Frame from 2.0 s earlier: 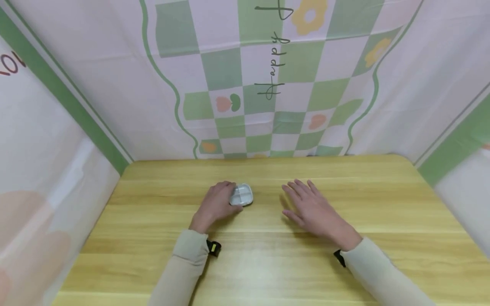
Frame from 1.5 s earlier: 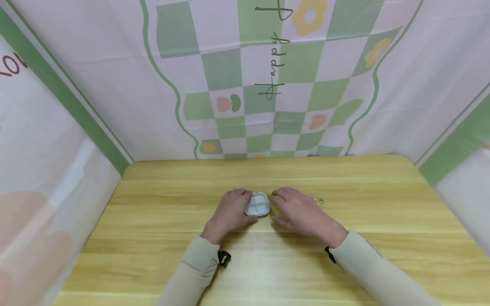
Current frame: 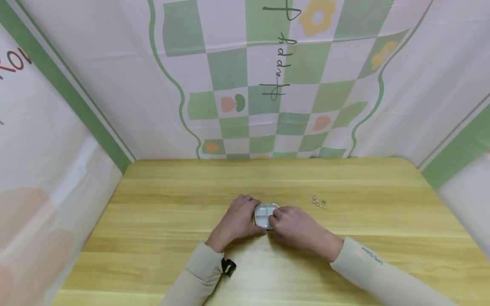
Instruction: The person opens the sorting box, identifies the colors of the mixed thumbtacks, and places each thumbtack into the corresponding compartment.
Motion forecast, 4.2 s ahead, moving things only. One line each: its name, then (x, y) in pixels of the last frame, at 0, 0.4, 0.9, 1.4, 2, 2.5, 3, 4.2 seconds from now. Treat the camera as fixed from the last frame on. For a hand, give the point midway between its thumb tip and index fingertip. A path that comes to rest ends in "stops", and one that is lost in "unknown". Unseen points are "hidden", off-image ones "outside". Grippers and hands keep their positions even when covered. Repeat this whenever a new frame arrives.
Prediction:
right hand: (285, 227) (284, 226) (284, 223) (284, 217) (283, 203) (282, 191) (281, 190) (315, 183)

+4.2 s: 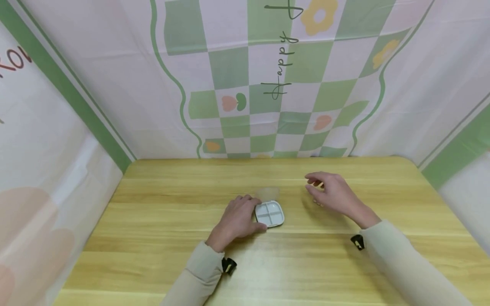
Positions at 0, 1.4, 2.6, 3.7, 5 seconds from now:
small copper-pink thumbtack: (315, 200) (315, 200) (314, 200) (308, 193) (275, 201)
right hand: (316, 183) (325, 202) (323, 199) (317, 194) (285, 203)

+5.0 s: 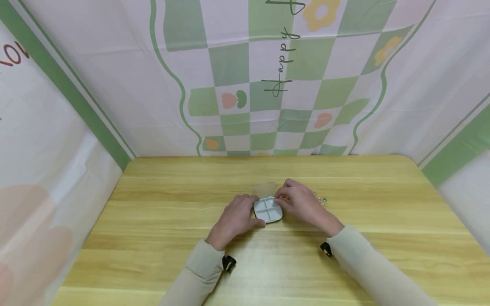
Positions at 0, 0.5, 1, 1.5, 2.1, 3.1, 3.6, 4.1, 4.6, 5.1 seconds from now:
right hand: (285, 201) (280, 202) (280, 202) (281, 202) (290, 200) (311, 191) (320, 192) (325, 194) stops

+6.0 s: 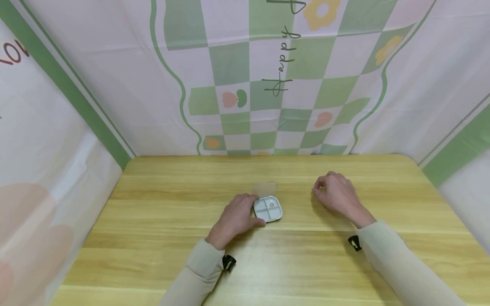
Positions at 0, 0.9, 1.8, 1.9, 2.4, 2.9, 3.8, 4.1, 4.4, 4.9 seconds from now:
small copper-pink thumbtack: (314, 190) (305, 189) (288, 193) (286, 193) (279, 197) (275, 199) (274, 201) (274, 203) stops
right hand: (325, 191) (315, 191) (299, 194) (296, 195) (290, 198) (285, 200) (284, 200) (286, 200) (288, 199) (293, 198)

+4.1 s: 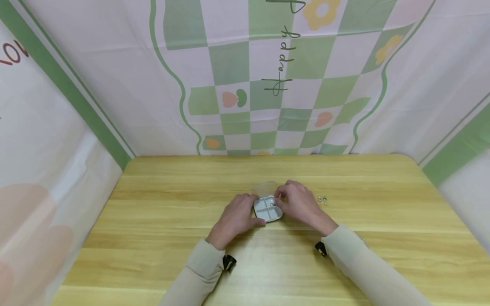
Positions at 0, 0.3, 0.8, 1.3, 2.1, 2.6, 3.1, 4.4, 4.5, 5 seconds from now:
right hand: (286, 200) (288, 198) (293, 198) (300, 198) (317, 199) (324, 200) (329, 200) stops

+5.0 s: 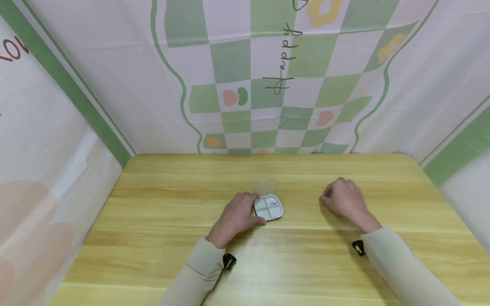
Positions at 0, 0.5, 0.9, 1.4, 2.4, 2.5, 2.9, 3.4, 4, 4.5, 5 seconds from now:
small metallic thumbtack: (321, 198) (320, 198) (320, 197) (319, 195) (313, 192) (312, 193) (310, 194) (300, 198) (285, 202) (277, 206) (276, 207)
right hand: (332, 199) (331, 198) (330, 197) (329, 196) (324, 192) (323, 193) (320, 194) (310, 198) (296, 204) (288, 210) (286, 211)

